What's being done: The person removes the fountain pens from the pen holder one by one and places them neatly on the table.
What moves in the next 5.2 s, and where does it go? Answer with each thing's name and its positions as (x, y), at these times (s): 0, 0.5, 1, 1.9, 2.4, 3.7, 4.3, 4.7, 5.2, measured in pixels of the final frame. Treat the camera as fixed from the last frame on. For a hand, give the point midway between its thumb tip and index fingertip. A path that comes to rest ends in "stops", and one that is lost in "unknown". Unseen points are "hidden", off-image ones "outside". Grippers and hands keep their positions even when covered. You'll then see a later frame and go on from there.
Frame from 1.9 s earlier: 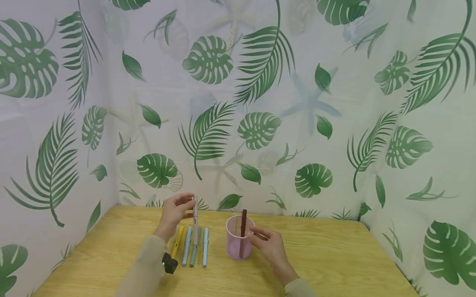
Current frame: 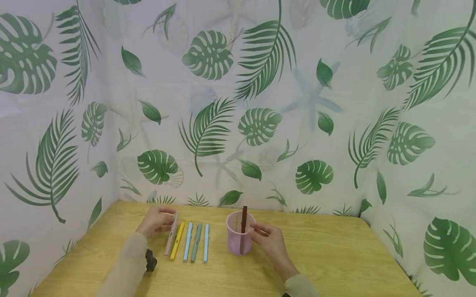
left hand: (188, 210) (184, 215) (185, 218) (184, 214) (189, 210) (219, 203) (229, 201) (236, 200) (243, 199)

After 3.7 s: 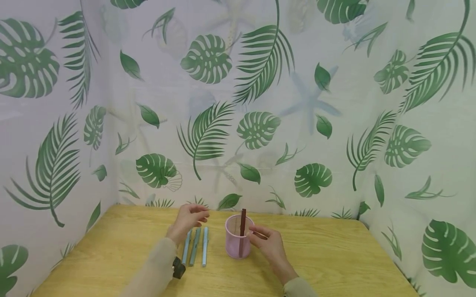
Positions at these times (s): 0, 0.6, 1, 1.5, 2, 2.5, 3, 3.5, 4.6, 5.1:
dark red fountain pen: (242, 233) (242, 233) (242, 233) (242, 233) (242, 233) (242, 233) (242, 233) (239, 228) (239, 220) (236, 213)
left hand: (218, 206) (228, 205) (235, 203) (242, 202) (247, 203) (251, 205) (252, 206) (250, 202) (246, 194) (240, 188)

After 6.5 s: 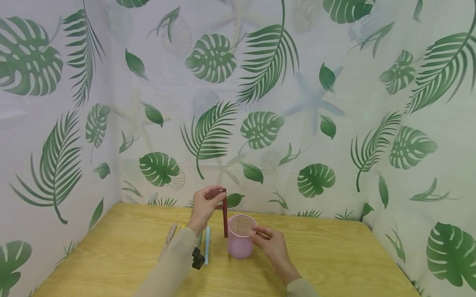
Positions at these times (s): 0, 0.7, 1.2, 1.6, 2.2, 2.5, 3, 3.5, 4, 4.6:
dark red fountain pen: (225, 213) (213, 216) (204, 221) (199, 225) (178, 229) (173, 231) (166, 233) (157, 238) (156, 240) (157, 242)
left hand: (234, 187) (223, 190) (215, 194) (211, 198) (193, 201) (188, 202) (184, 205) (178, 211) (177, 214) (178, 217)

